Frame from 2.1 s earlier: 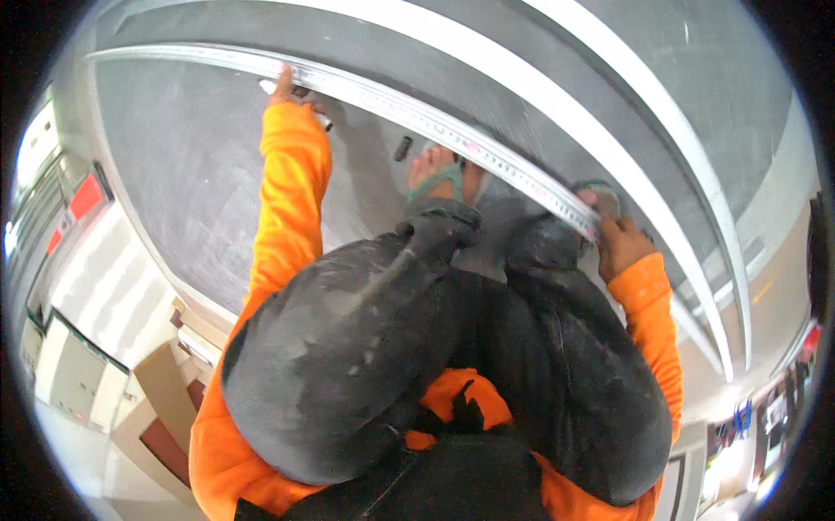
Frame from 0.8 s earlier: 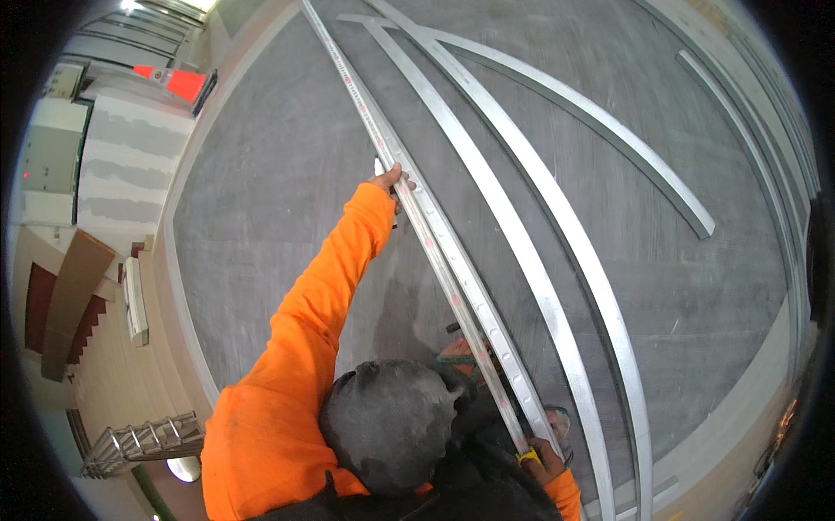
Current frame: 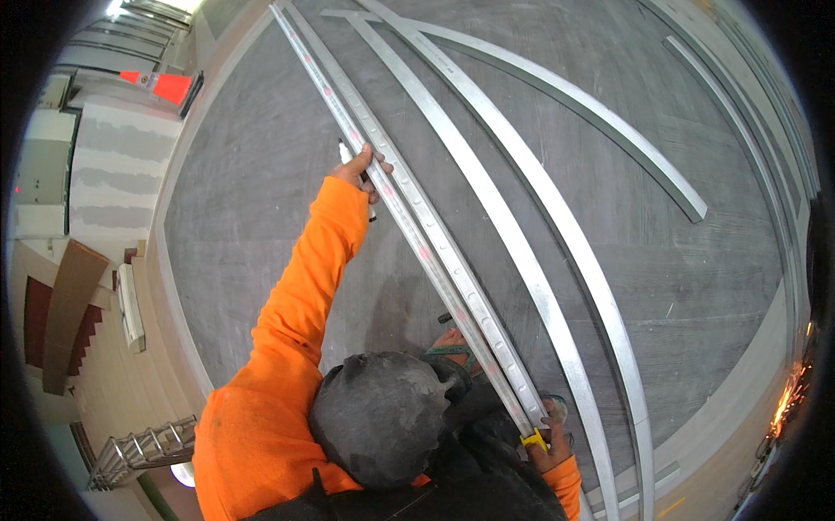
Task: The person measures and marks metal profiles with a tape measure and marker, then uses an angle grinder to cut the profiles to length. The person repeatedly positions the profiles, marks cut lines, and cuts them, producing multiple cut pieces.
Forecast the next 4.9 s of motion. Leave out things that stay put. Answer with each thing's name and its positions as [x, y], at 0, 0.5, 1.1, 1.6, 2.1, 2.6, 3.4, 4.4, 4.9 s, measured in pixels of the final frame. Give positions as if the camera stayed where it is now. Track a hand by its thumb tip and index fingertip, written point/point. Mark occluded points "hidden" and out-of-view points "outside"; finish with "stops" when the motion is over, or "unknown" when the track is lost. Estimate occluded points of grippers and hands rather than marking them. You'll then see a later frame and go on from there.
yellow tape measure: [535, 442] [541, 424] [528, 392] [511, 378] [356, 243] [397, 255] stops
white marker pen: [355, 176] [459, 309] [522, 379] [539, 360] [604, 418] [543, 399] [529, 393] [550, 422] [551, 420]
black marker cap: [445, 318] [445, 318] [445, 318] [445, 318] [445, 318] [445, 318] [426, 292] hidden hidden
left hand: [365, 143]/[377, 158] [479, 318]/[481, 332] [549, 332]/[564, 364] [534, 352]/[546, 351] [371, 256]/[357, 226] [443, 315]/[436, 284] [432, 295]/[430, 286] [491, 377]/[508, 348] [492, 376]/[505, 347]
right hand: [531, 446]/[544, 420] [539, 429]/[556, 402] [542, 373]/[541, 355] [540, 358]/[527, 350] [620, 435]/[594, 390] [520, 390]/[525, 386] [510, 381]/[518, 379] [535, 405]/[541, 407] [537, 400]/[542, 406]

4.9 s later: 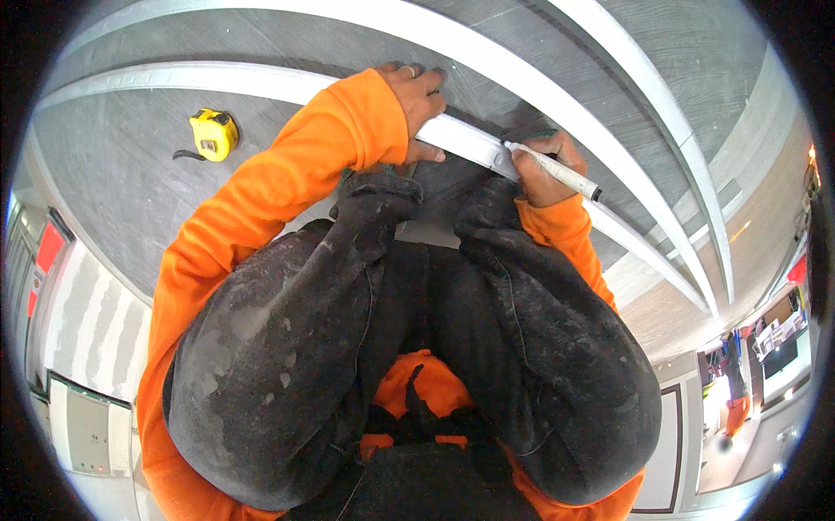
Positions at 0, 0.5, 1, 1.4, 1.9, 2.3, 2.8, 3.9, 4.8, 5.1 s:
white marker pen: [555, 169] [554, 169] [552, 177] [543, 182] [554, 171] [556, 166] [565, 175] [575, 172] [544, 183] [543, 182]
long dimpled metal profile: [496, 155] [495, 154] [495, 154] [492, 154] [496, 155] [496, 155] [490, 170] [498, 170] [486, 175] [485, 174]
left hand: [435, 152]/[425, 105] [437, 152]/[425, 104] [437, 152]/[425, 105] [434, 154]/[421, 106] [440, 155]/[426, 104] [447, 159]/[429, 104] [439, 163]/[424, 123] [424, 157]/[425, 131] [416, 166]/[431, 141] [414, 168]/[429, 142]
right hand: [518, 149]/[530, 154] [517, 150]/[530, 156] [513, 162]/[529, 166] [503, 170]/[522, 171] [520, 151]/[531, 156] [520, 151]/[533, 154] [527, 168]/[536, 172] [541, 159]/[548, 163] [503, 186]/[520, 187] [502, 185]/[520, 185]

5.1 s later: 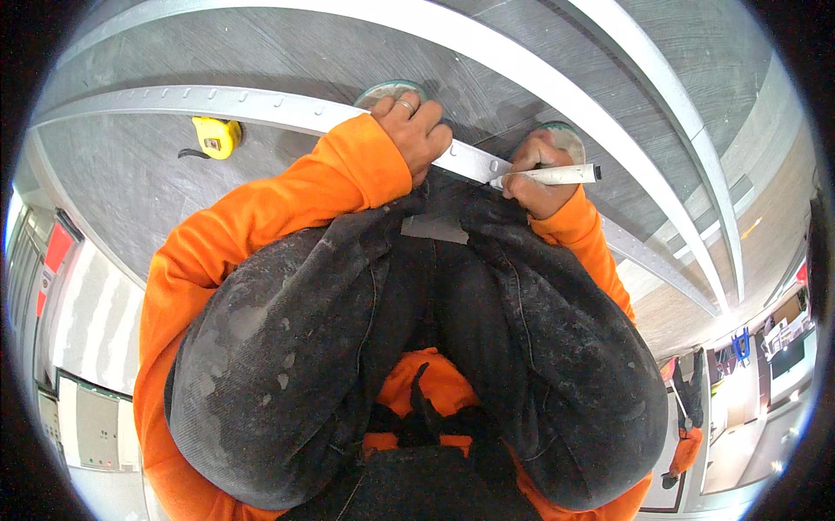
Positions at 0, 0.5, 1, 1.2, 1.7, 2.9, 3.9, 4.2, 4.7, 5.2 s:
white marker pen: [551, 176] [552, 164] [553, 169] [551, 173] [563, 165] [556, 183] [551, 184] [551, 184] [576, 156] [595, 175]
left hand: [418, 161]/[433, 136] [419, 159]/[432, 136] [420, 160]/[434, 135] [420, 160]/[434, 135] [434, 180]/[438, 138] unknown
right hand: [508, 178]/[526, 179] [511, 158]/[526, 162] [510, 166]/[526, 171] [511, 176]/[527, 178] [529, 157]/[539, 163] [509, 172]/[532, 175] [506, 179]/[530, 178] [507, 176]/[529, 176] [531, 140]/[537, 143] [576, 162]/[562, 146]

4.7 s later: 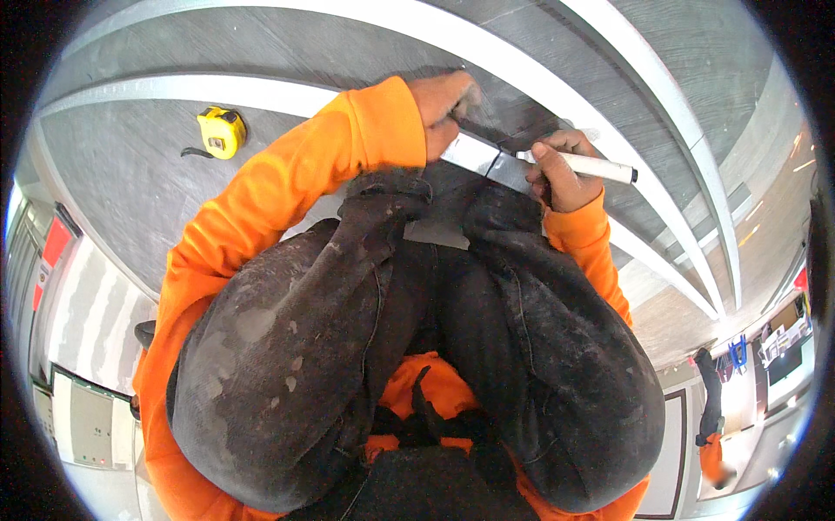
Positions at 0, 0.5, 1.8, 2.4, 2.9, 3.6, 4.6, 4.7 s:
white marker pen: [578, 164] [597, 182] [544, 154] [531, 129] [486, 151] [218, 89] hidden hidden
black marker cap: hidden [452, 112] [508, 93] [481, 70] [436, 87] hidden hidden hidden
left hand: [454, 127]/[467, 104] [468, 130]/[485, 95] [491, 58]/[501, 83] unknown
right hand: [534, 147]/[540, 150] [580, 169]/[566, 154] [537, 183]/[526, 147] [539, 181]/[536, 134] [478, 186]/[481, 144] [525, 80]/[531, 60] [527, 110]/[536, 93] [540, 109]/[549, 94]

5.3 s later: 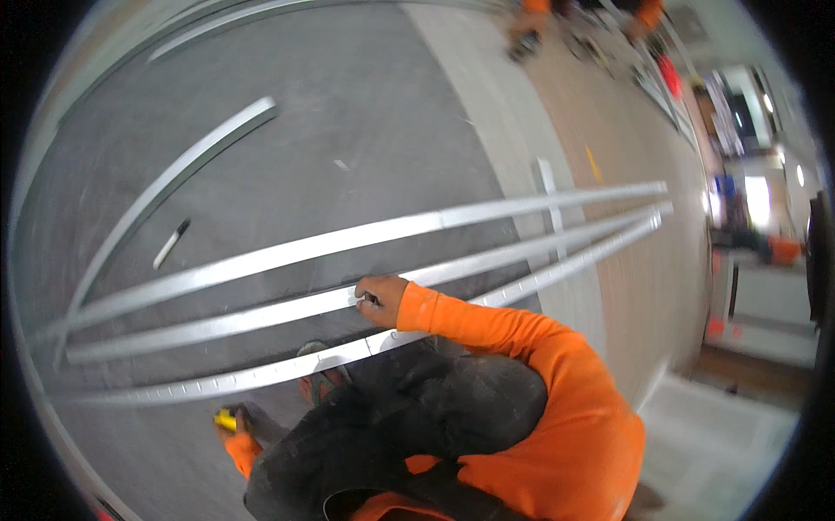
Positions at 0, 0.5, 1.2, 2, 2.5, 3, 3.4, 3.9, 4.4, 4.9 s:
yellow tape measure: [227, 419] [204, 174] [228, 197] stops
shorter smooth metal profile: [300, 309] [300, 309] [351, 293] [208, 338] [177, 361] [174, 350] [188, 365] [211, 337] [239, 325] [244, 324]
left hand: [235, 414]/[211, 412] [211, 191]/[188, 160] [306, 329]/[289, 310] [281, 333]/[250, 334] [188, 348]/[207, 335] [167, 351]/[180, 350] [184, 348]/[194, 355] [148, 338]/[154, 347] [150, 344]/[150, 339] [221, 319]/[197, 309]
right hand: [364, 306]/[366, 296] [402, 297]/[403, 296] [480, 269]/[469, 249] [410, 299]/[410, 275] [399, 320]/[385, 293] [389, 309]/[389, 288] [326, 338]/[324, 310] [382, 306]/[375, 282] [407, 329]/[407, 302] [488, 317]/[482, 294]

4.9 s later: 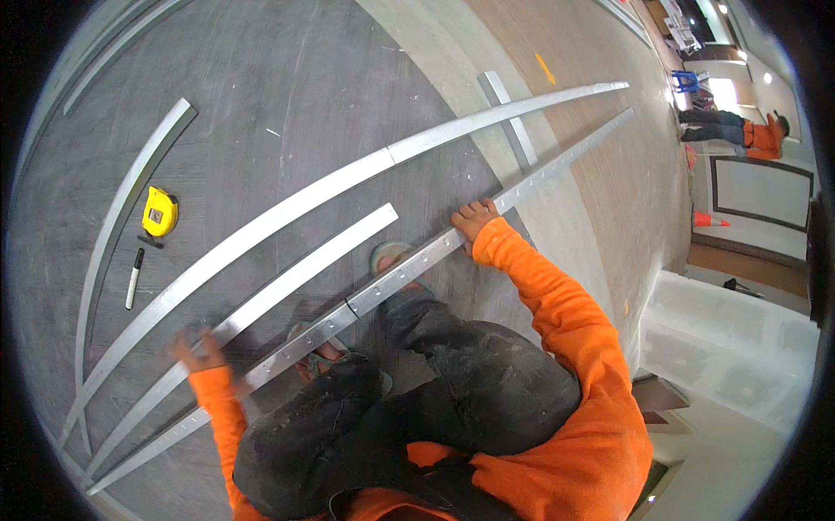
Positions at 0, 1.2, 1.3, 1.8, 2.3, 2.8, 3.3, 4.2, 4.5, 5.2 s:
long dimpled metal profile: [352, 309] [209, 225] [184, 217] [209, 115] [261, 83] [352, 46] [330, 52] stops
teal corded angle grinder: outside outside outside outside outside outside outside outside [677, 45] [663, 152]
left hand: [202, 336]/[177, 336] [111, 351]/[116, 318] [92, 332]/[99, 307] [75, 271]/[73, 276] [125, 155]/[138, 160] [229, 58]/[203, 81] [446, 93]/[388, 81] [454, 43]/[427, 49] outside [242, 123]/[226, 135]
right hand: [469, 245]/[456, 222] [421, 115]/[407, 84] [411, 89]/[396, 62] [373, 48]/[365, 30] [297, 67]/[291, 49] [403, 47]/[401, 30] outside outside [700, 87]/[658, 13] [669, 173]/[654, 133]

